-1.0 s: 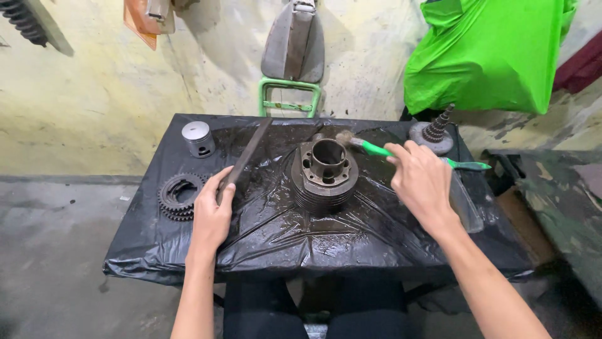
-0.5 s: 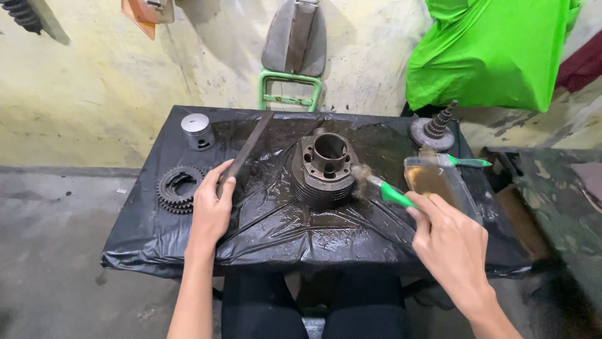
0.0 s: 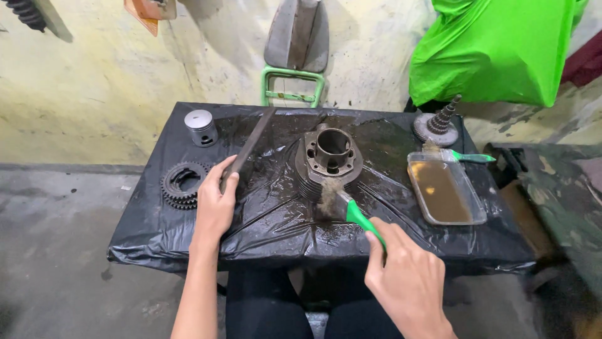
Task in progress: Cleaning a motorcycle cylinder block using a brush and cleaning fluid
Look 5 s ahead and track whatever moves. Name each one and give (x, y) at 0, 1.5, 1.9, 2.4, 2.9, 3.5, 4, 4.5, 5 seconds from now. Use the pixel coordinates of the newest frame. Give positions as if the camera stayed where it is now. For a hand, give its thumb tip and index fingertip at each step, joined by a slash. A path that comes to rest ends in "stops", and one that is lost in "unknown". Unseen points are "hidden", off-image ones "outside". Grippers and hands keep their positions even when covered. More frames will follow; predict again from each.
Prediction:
green-handled cleaning brush: (356, 214) (295, 169) (290, 161) (293, 153) (341, 223) (312, 201) (356, 224) (367, 218) (322, 212)
right hand: (372, 236)/(373, 219) (298, 203)/(303, 183) (291, 190)/(296, 171) (285, 183)/(290, 153) (346, 251)/(350, 225) (321, 226)/(320, 203) (366, 248)/(367, 227) (382, 242)/(379, 221) (333, 235)/(330, 212)

